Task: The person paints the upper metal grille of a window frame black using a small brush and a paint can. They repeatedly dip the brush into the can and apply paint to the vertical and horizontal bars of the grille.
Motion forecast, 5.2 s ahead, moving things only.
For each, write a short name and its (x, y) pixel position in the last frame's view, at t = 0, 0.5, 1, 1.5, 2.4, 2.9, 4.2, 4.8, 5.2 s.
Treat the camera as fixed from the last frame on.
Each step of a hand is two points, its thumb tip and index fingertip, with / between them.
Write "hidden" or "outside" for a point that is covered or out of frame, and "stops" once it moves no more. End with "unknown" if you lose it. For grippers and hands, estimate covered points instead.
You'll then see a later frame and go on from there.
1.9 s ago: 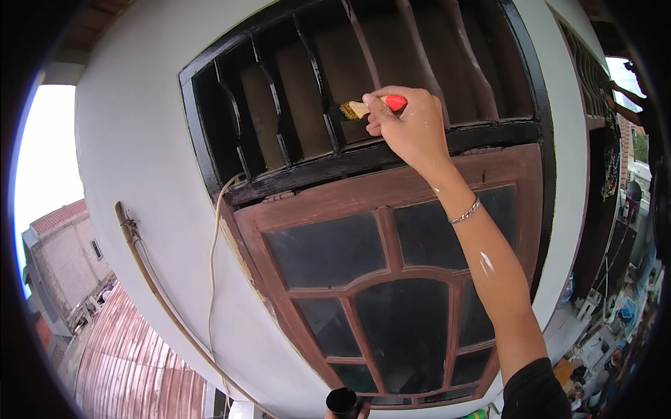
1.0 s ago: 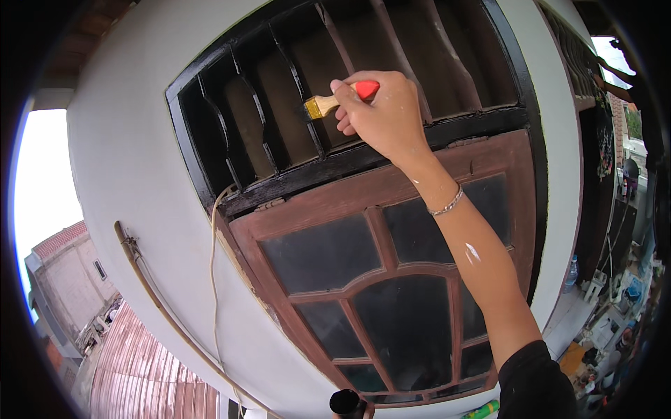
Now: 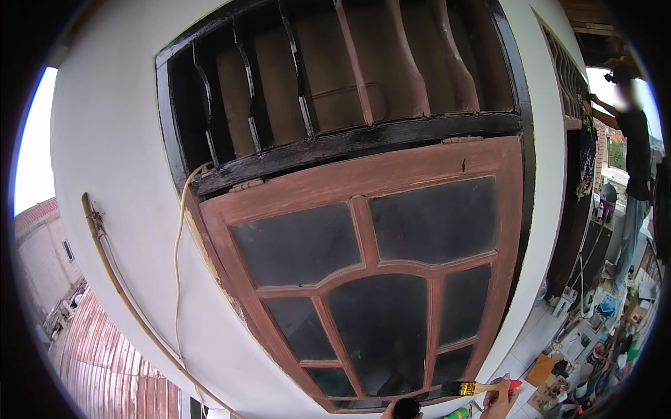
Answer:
small paintbrush with red-tipped wooden handle: (477, 388) (461, 377) (460, 365) (452, 381) (392, 38) (312, 6) (303, 13) stops
small can of black paint: (407, 410) (407, 399) (399, 395) (395, 398) (356, 404) (337, 418) stops
left hand: (425, 414)/(416, 397) (425, 401)/(412, 386) (416, 397)/(401, 391) (410, 400)/(393, 387) (379, 401)/(365, 398) (356, 413)/(341, 409) (356, 412)/(337, 410) stops
right hand: (502, 379)/(493, 386) (480, 369)/(477, 372) (482, 366)/(478, 363) (471, 375)/(471, 370) (431, 56)/(415, 62) outside/(305, 12) outside/(320, 13) outside/(320, 7) outside/(325, 6)

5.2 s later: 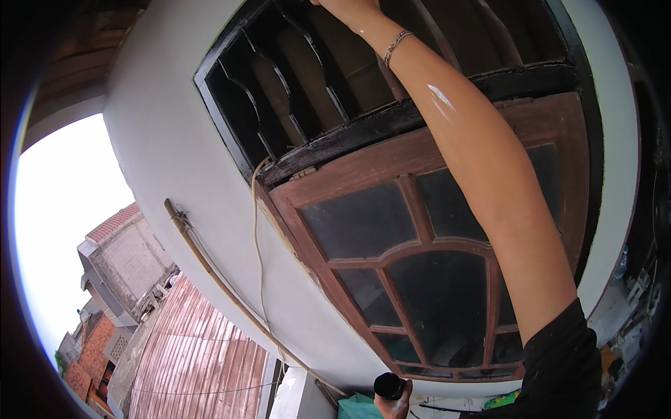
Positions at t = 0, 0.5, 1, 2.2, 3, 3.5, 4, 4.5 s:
small paintbrush with red-tipped wooden handle: (292, 7) (292, 7) (487, 321) (532, 310) hidden hidden hidden hidden
small can of black paint: (389, 388) (390, 388) (417, 385) (438, 390) (375, 399) (373, 394) (370, 387) (371, 394)
left hand: (406, 383)/(391, 379) (408, 385)/(392, 379) (432, 392)/(416, 375) (451, 395)/(442, 381) (391, 395)/(375, 391) (383, 389)/(371, 385) stops
right hand: outside outside (513, 318)/(508, 319) (561, 320)/(552, 312) (250, 8)/(262, 6) (236, 17)/(246, 18) outside (260, 10)/(270, 19)

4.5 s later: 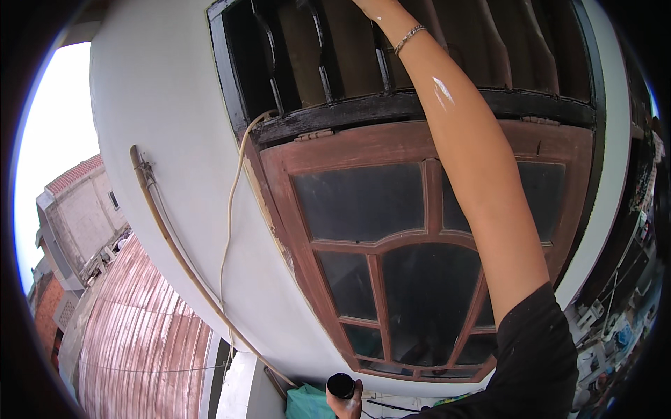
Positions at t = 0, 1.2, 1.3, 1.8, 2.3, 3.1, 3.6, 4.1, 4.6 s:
small paintbrush with red-tipped wooden handle: hidden (469, 361) (477, 356) (501, 310) (312, 59) (312, 55) (304, 69) (305, 66) (311, 54)
small can of black paint: (341, 387) (412, 383) (422, 379) (423, 377) (386, 386) (361, 384) (359, 387) (353, 388) (352, 390)
left hand: (357, 381)/(343, 374) (427, 383)/(413, 375) (438, 381)/(422, 372) (437, 378)/(422, 367) (402, 385)/(386, 379) (377, 382)/(363, 378) (375, 385)/(359, 381) (370, 387)/(355, 383) (368, 387)/(353, 384)
right hand: outside (483, 358)/(481, 355) (490, 358)/(489, 354) (521, 314)/(524, 312) (315, 44)/(319, 47) (313, 47)/(311, 51) (312, 52)/(312, 59) (311, 56)/(310, 59) (317, 45)/(313, 49)

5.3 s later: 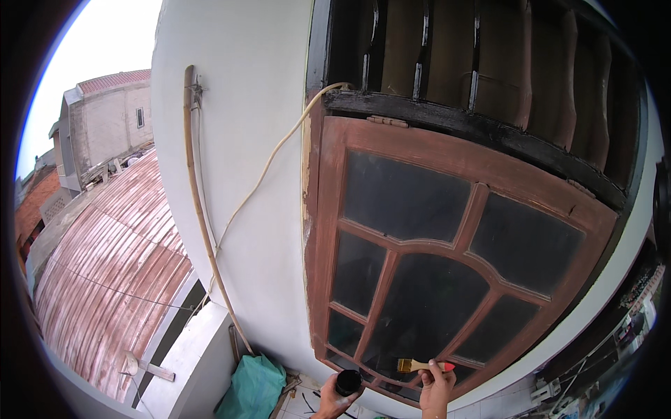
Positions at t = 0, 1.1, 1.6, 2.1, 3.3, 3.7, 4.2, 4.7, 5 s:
small paintbrush with red-tipped wooden handle: (417, 366) (471, 390) (463, 392) (478, 406) (456, 398) (451, 393) (449, 402) (445, 412) (458, 400)
small can of black paint: (348, 383) (404, 385) (410, 383) (427, 389) (429, 399) (424, 393) (422, 384) (419, 389) (432, 384)
left hand: (363, 390)/(350, 374) (416, 395)/(407, 376) (421, 394)/(414, 375) (432, 398)/(435, 379) (432, 405)/(438, 385) (430, 403)/(435, 384) (429, 401)/(430, 384) (427, 403)/(427, 385) (435, 396)/(432, 375)
right hand: (430, 365)/(434, 364) (488, 393)/(489, 390) (470, 398)/(479, 393) (485, 410)/(495, 406) (451, 396)/(462, 393) (445, 393)/(457, 391) (444, 407)/(453, 399) outside/(441, 410) (452, 408)/(463, 401)

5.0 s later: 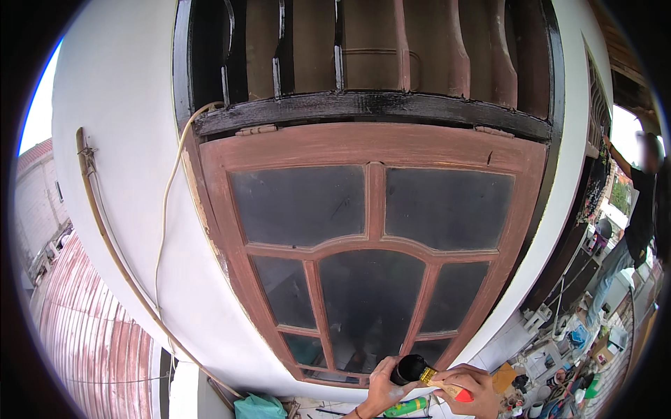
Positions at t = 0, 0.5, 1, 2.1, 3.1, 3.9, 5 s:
small paintbrush with red-tipped wooden handle: (438, 381) (427, 375) (443, 363) outside outside outside outside
small can of black paint: (409, 370) (394, 361) (395, 347) (358, 368) (335, 366) (338, 360) (340, 362)
left hand: (419, 379)/(405, 361) (409, 368)/(393, 349) (411, 355)/(394, 339) (374, 372)/(357, 360) (349, 370)/(332, 358) (354, 365)/(338, 353) (355, 366)/(339, 356)
right hand: (436, 390)/(444, 381) (441, 383)/(425, 375) (446, 389)/(440, 381) outside outside outside outside

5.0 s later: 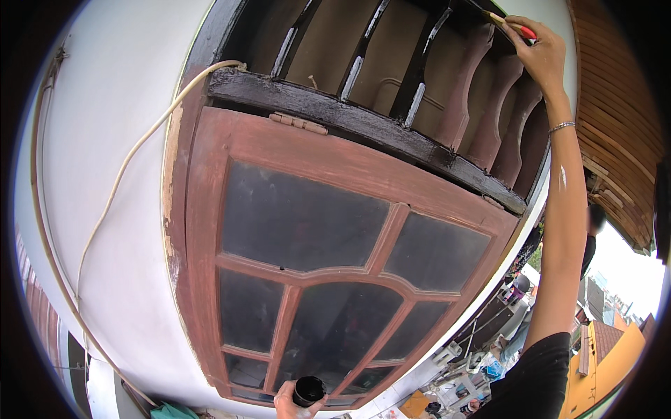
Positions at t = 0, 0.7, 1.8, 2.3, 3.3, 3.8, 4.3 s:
small paintbrush with red-tipped wooden handle: (503, 22) (488, 20) (494, 16) (477, 24) stops
right hand: (504, 24)/(504, 15) (490, 25)/(490, 16) (496, 16)/(495, 7) (478, 21)/(480, 15) (476, 28)/(477, 23) stops

